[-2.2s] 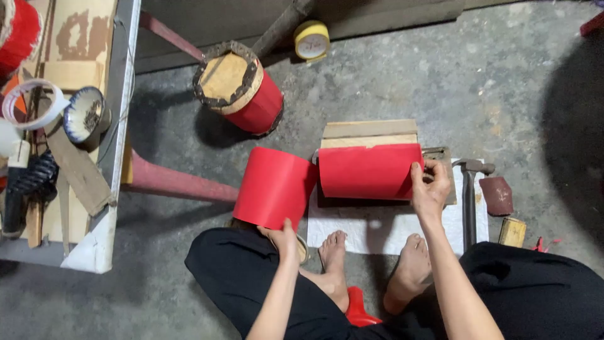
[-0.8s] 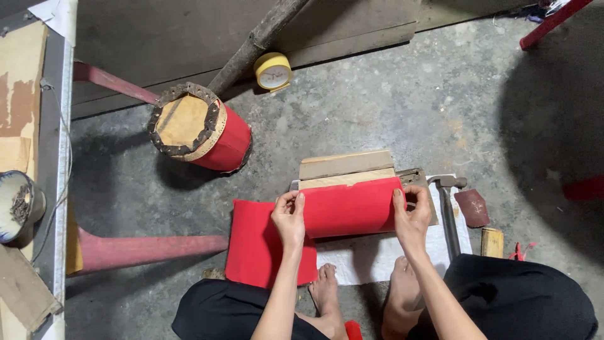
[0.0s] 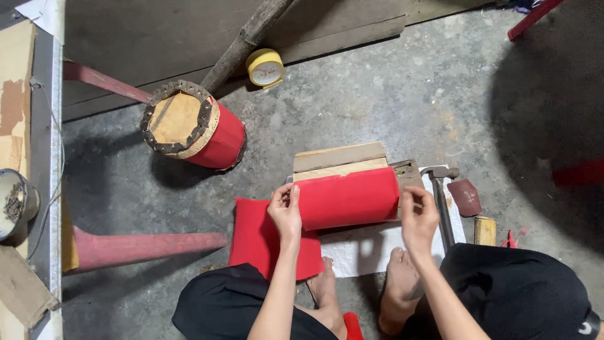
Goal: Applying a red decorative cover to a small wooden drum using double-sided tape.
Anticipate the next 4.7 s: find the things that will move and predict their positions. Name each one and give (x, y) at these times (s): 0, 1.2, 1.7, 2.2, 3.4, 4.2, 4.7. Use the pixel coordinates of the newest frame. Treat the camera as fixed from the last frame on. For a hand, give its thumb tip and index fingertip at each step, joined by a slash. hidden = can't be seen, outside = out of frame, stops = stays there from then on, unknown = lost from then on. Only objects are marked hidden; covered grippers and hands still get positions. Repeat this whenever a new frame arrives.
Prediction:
right hand: (407, 191)/(407, 187) (393, 195)/(395, 193) (395, 193)/(397, 190) (393, 185)/(395, 183) (392, 182)/(394, 183) (391, 176)/(391, 177) (392, 176)/(395, 175)

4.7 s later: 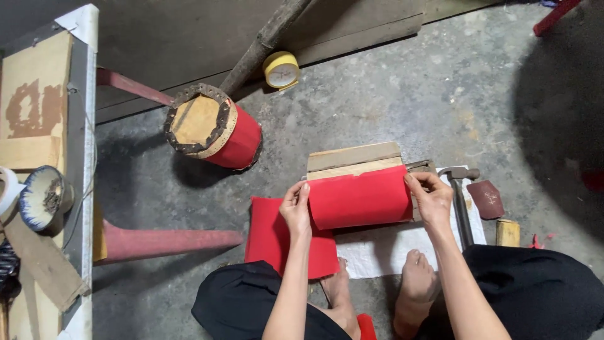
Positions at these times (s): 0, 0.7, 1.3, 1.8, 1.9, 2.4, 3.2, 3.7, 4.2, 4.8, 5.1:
left hand: (308, 185)/(305, 181) (308, 184)/(312, 181) (345, 183)/(312, 183) (335, 183)/(310, 182) (333, 183)/(311, 180) (378, 199)/(361, 174) (376, 193)/(360, 171) (377, 193)/(359, 169) (377, 192)/(358, 168) (372, 194)/(356, 169) (372, 196)/(357, 169)
right hand: (406, 176)/(410, 175) (403, 175)/(404, 172) (381, 168)/(407, 169) (381, 168)/(407, 168) (381, 169)/(406, 169) (380, 168)/(405, 167) (381, 161)/(391, 147) (382, 159)/(392, 147) (373, 158)/(378, 142) (358, 187)/(360, 168) (356, 201)/(362, 177)

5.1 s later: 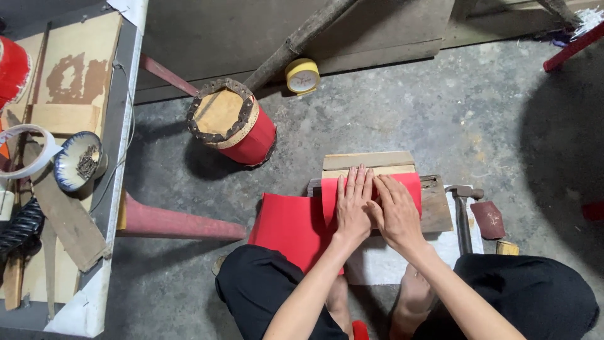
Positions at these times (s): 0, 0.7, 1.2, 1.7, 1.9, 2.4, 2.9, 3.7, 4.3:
white double-sided tape roll: (24, 151) (24, 151) (24, 151) (24, 151) (24, 151) (24, 151) (24, 151) (20, 149) (214, 156)
left hand: (383, 199)/(371, 172) (368, 193)/(355, 169) (360, 180)/(351, 158) (359, 175)/(349, 158) (329, 163)/(325, 147) (268, 212)/(271, 197) (81, 288)/(75, 262) (9, 179)/(2, 164) (184, 201)/(202, 161)

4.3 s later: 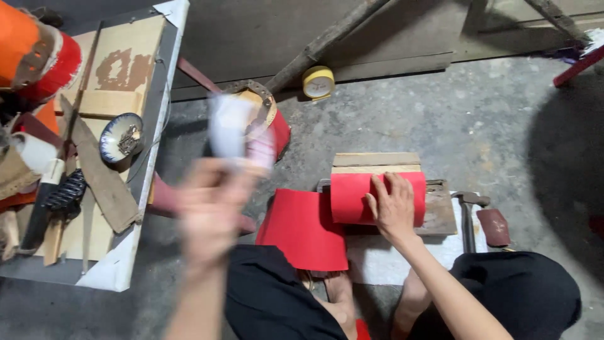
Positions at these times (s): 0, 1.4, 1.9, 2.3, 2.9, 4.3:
white double-sided tape roll: (242, 134) (358, 187) (358, 189) (359, 192) (361, 194) (352, 187)
left hand: (216, 167)/(232, 136) (343, 172)/(350, 172) (341, 177)/(348, 179) (342, 181)/(348, 184) (348, 179)/(357, 179) (337, 173)/(340, 181)
right hand: (368, 194)/(375, 177) (396, 182)/(384, 167) (384, 169)/(385, 184) (378, 172)/(381, 185) (389, 157)/(391, 170) (431, 169)/(430, 177)

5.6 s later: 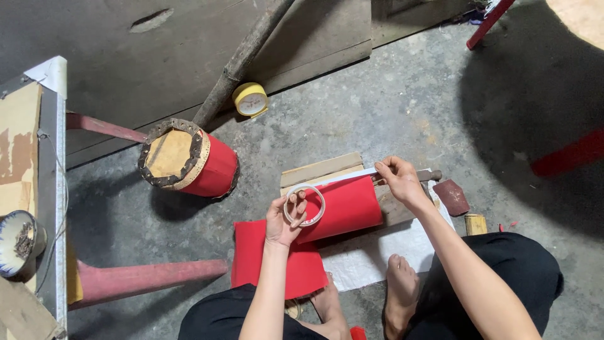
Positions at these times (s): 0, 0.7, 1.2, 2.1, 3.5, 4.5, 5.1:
right hand: (376, 163)/(378, 170) (375, 162)/(376, 169) (374, 163)/(376, 169) (374, 161)/(375, 168) (372, 162)/(374, 168) (368, 167)/(369, 176) (368, 169)/(368, 180)

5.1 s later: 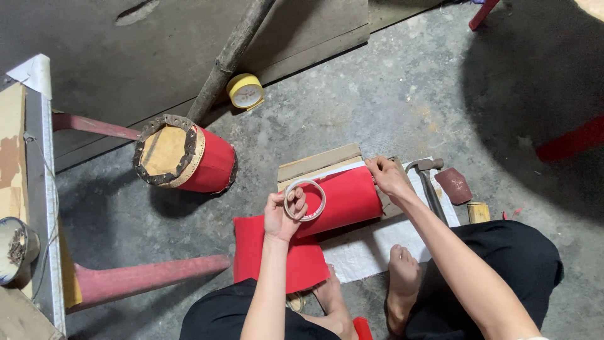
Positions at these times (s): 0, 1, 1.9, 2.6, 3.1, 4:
white double-sided tape roll: (305, 199) (305, 202) (293, 198) (249, 200) (254, 205) (256, 205)
left hand: (282, 195)/(287, 199) (283, 195)/(288, 199) (278, 187)/(288, 189) (261, 194)/(257, 197) (264, 198)/(264, 194) (262, 192)/(264, 189)
right hand: (368, 161)/(369, 172) (339, 207)/(340, 184) (327, 209)/(331, 184) stops

